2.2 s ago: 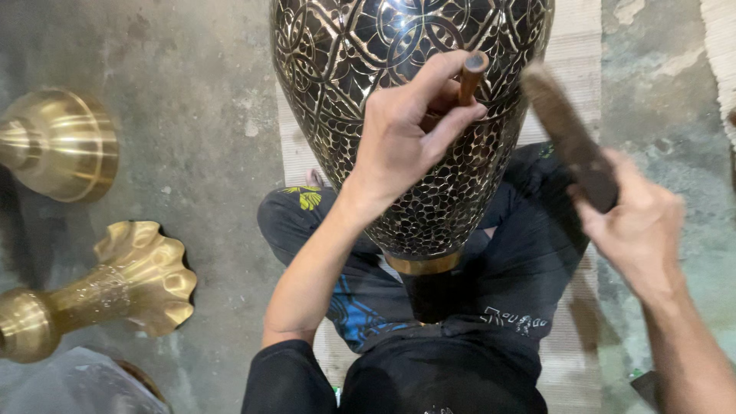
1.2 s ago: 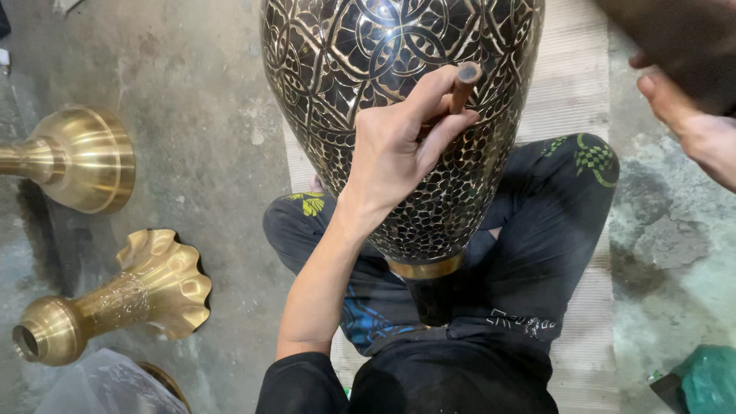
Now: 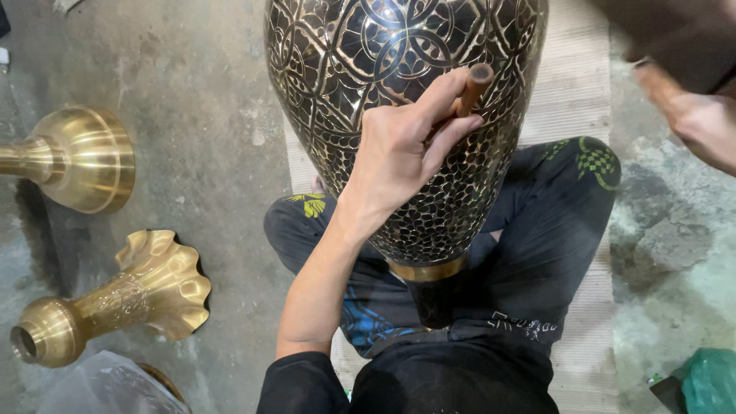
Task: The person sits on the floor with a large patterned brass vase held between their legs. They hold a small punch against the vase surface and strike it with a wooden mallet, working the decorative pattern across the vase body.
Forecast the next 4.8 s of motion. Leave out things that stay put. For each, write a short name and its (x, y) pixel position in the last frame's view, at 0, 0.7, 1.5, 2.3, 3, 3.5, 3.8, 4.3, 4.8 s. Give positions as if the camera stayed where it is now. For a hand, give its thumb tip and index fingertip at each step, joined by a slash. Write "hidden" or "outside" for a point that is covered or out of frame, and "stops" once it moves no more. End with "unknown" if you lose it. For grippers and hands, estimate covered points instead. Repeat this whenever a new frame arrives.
small orange-handled metal punch: (473, 91) (474, 89) (460, 81) (467, 105) (474, 104) (474, 103) (470, 109) (478, 103) (479, 100)
flat dark wooden mallet: (679, 40) (660, 50) (581, 48) (573, 72) (652, 53) (691, 56) (569, 67) (628, 50) (692, 58)
left hand: (475, 121)/(471, 67) (475, 120)/(469, 71) (470, 109)/(463, 60) (469, 134)/(468, 82) (473, 135)/(475, 81) (475, 135)/(472, 85) (472, 137)/(467, 107) (476, 132)/(479, 82) (475, 130)/(482, 77)
right hand: (663, 93)/(617, 51) (652, 86)/(660, 38) (672, 106)/(643, 58) (642, 130)/(616, 72) (657, 121)/(642, 64) (634, 99)/(635, 90) (655, 107)/(630, 87) (644, 102)/(641, 72) (635, 99)/(629, 87)

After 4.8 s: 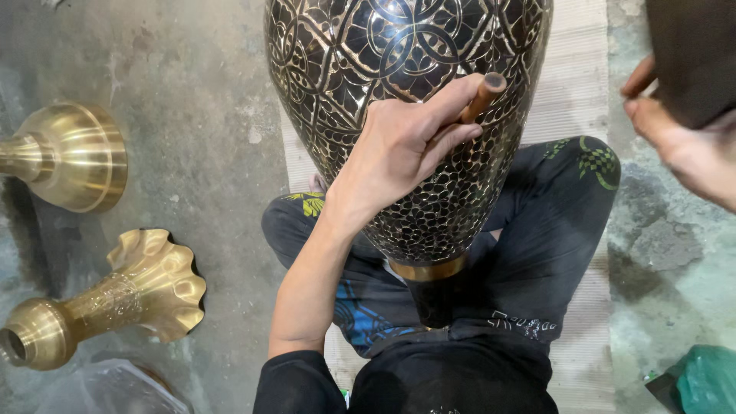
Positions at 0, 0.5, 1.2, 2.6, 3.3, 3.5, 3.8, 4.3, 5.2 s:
small orange-handled metal punch: (483, 98) (480, 93) (491, 90) (476, 113) (479, 111) (478, 111) (473, 117) (481, 100) (457, 123)
flat dark wooden mallet: (693, 58) (576, 78) (648, 100) (689, 59) (684, 63) (688, 59) (561, 88) (584, 71) (566, 87)
left hand: (479, 128)/(487, 74) (482, 126)/(490, 67) (481, 124)/(491, 74) (475, 142)/(480, 96) (472, 141)/(485, 89) (471, 142)/(483, 91) (468, 144)/(463, 122) (474, 133)/(488, 78) (457, 153)/(463, 102)
right hand: (635, 98)/(630, 87) (667, 121)/(632, 71) (647, 115)/(647, 96) (641, 110)/(639, 98) (640, 114)/(637, 102) (635, 107)/(634, 93) (642, 124)/(634, 106) (648, 130)/(636, 92) (647, 132)/(614, 104)

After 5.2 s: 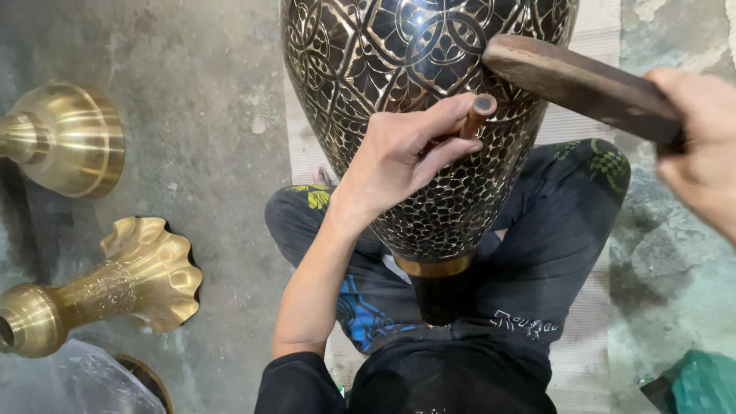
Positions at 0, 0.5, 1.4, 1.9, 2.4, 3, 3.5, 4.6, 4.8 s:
small orange-handled metal punch: (476, 117) (471, 127) (483, 116) (479, 121) (481, 117) (478, 116) (499, 97) (483, 112) (474, 126)
flat dark wooden mallet: (581, 87) (576, 102) (707, 53) (591, 98) (605, 102) (587, 99) (596, 103) (667, 95) (613, 107)
left hand: (473, 148)/(484, 96) (476, 146)/(478, 112) (478, 147)/(488, 99) (476, 150)/(469, 124) (476, 145)/(483, 107) (471, 145)/(475, 115) (491, 131)/(509, 78) (484, 140)/(500, 89) (470, 151)/(478, 105)
right hand: (661, 136)/(629, 106) (660, 125)/(652, 97) (671, 120)/(669, 107) (673, 126)/(669, 108) (668, 118)/(661, 105) (673, 138)/(662, 116) (655, 161)/(651, 105) (679, 150)/(688, 113) (671, 176)/(647, 127)

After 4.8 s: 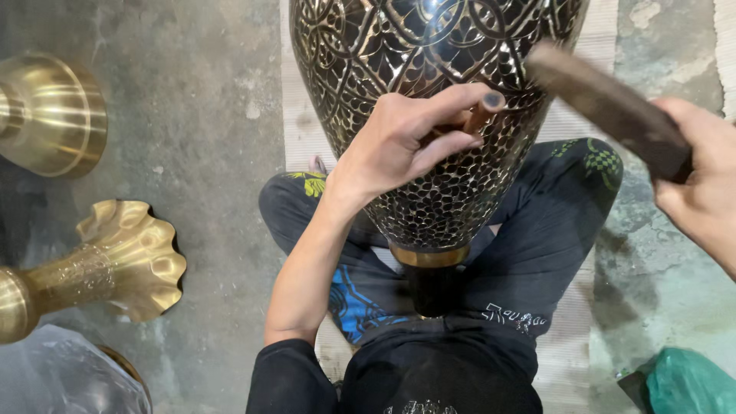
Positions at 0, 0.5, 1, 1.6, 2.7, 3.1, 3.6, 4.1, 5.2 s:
small orange-handled metal punch: (483, 115) (479, 120) (489, 112) (491, 113) (493, 111) (487, 107) (491, 98) (498, 103) (451, 125)
flat dark wooden mallet: (609, 108) (600, 105) (621, 80) (714, 84) (717, 84) (608, 103) (729, 105) (627, 105) (605, 41)
left hand: (476, 140)/(490, 92) (480, 142)/(489, 105) (484, 141)/(495, 96) (483, 141)/(496, 97) (485, 142)/(506, 91) (479, 134)/(499, 87) (482, 130)/(501, 77) (486, 132)/(504, 86) (452, 139)/(449, 106)
right hand: (660, 177)/(641, 128) (683, 128)/(683, 100) (657, 119)/(655, 105) (658, 135)/(657, 113) (654, 124)/(653, 128) (673, 160)/(656, 113) (667, 154)/(652, 108) (674, 164)/(662, 120) (679, 113)/(636, 74)

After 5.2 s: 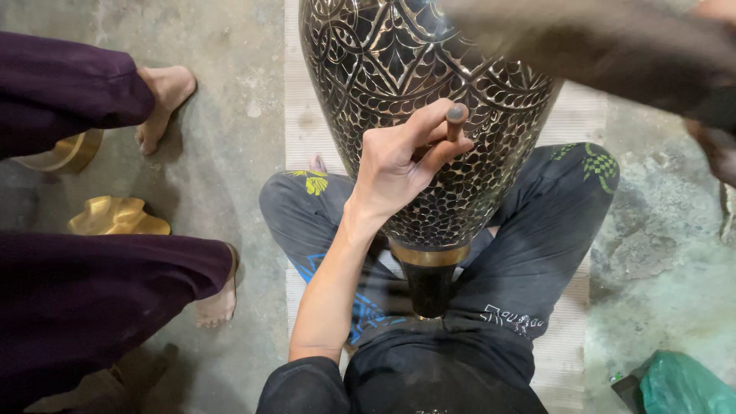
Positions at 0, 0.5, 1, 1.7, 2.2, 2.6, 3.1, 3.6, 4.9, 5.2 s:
small orange-handled metal punch: (455, 124) (457, 125) (458, 125) (460, 129) (460, 123) (461, 121) (454, 126) (473, 108) (425, 157) (421, 152)
flat dark wooden mallet: (604, 48) (666, 41) (684, 40) (566, 94) (578, 93) (596, 79) (577, 110) (624, 81) (578, 101) (581, 80)
left hand: (455, 138)/(454, 105) (460, 141)/(459, 102) (458, 142)/(461, 101) (459, 146)/(457, 119) (456, 145)/(460, 95) (457, 143)/(463, 98) (454, 141)/(462, 98) (471, 138)/(483, 83) (451, 160)/(428, 142) (449, 159)/(425, 136)
right hand: (674, 119)/(634, 80) (678, 109)/(628, 73) (689, 116)/(632, 83) (683, 125)/(640, 88) (683, 126)/(646, 86) (687, 132)/(653, 80) (690, 152)/(647, 98) (671, 125)/(677, 81) (682, 141)/(641, 93) (683, 113)/(641, 67)

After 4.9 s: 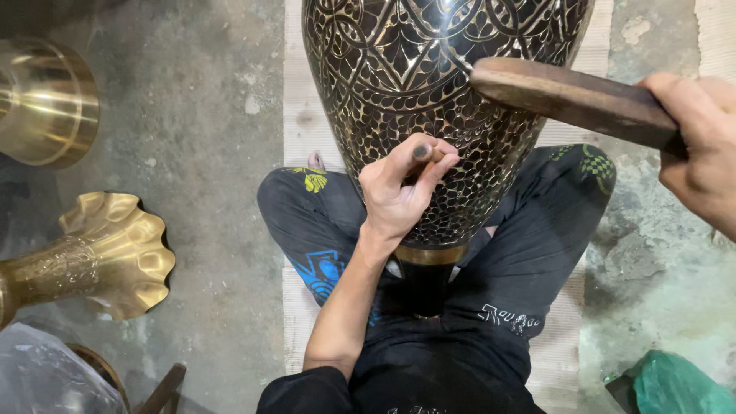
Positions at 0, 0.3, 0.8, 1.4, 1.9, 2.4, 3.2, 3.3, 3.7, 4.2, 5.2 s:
small orange-handled metal punch: (427, 154) (423, 150) (429, 153) hidden hidden hidden (433, 145) (433, 145) (435, 144) (418, 147) (442, 130)
flat dark wooden mallet: (577, 101) (581, 81) (537, 111) (537, 112) (534, 120) (537, 119) (539, 102) (529, 120) (589, 55) (549, 86) (564, 54)
left hand: (452, 158)/(430, 140) (450, 157)/(427, 133) (445, 158)/(434, 147) (448, 155)/(439, 147) (447, 157)/(439, 147) (449, 157)/(439, 151) (441, 154)/(438, 147) (443, 156)/(439, 148) (443, 154)/(439, 140) (443, 146)/(434, 142) (450, 145)/(444, 109)
right hand: (679, 142)/(640, 94) (681, 114)/(641, 68) (671, 101)/(612, 60) (663, 111)/(610, 60) (650, 105)/(628, 68) (672, 112)/(620, 63) (667, 128)/(614, 82) (674, 128)/(615, 77) (672, 122)/(615, 78) (664, 132)/(617, 77) (664, 112)/(625, 63)

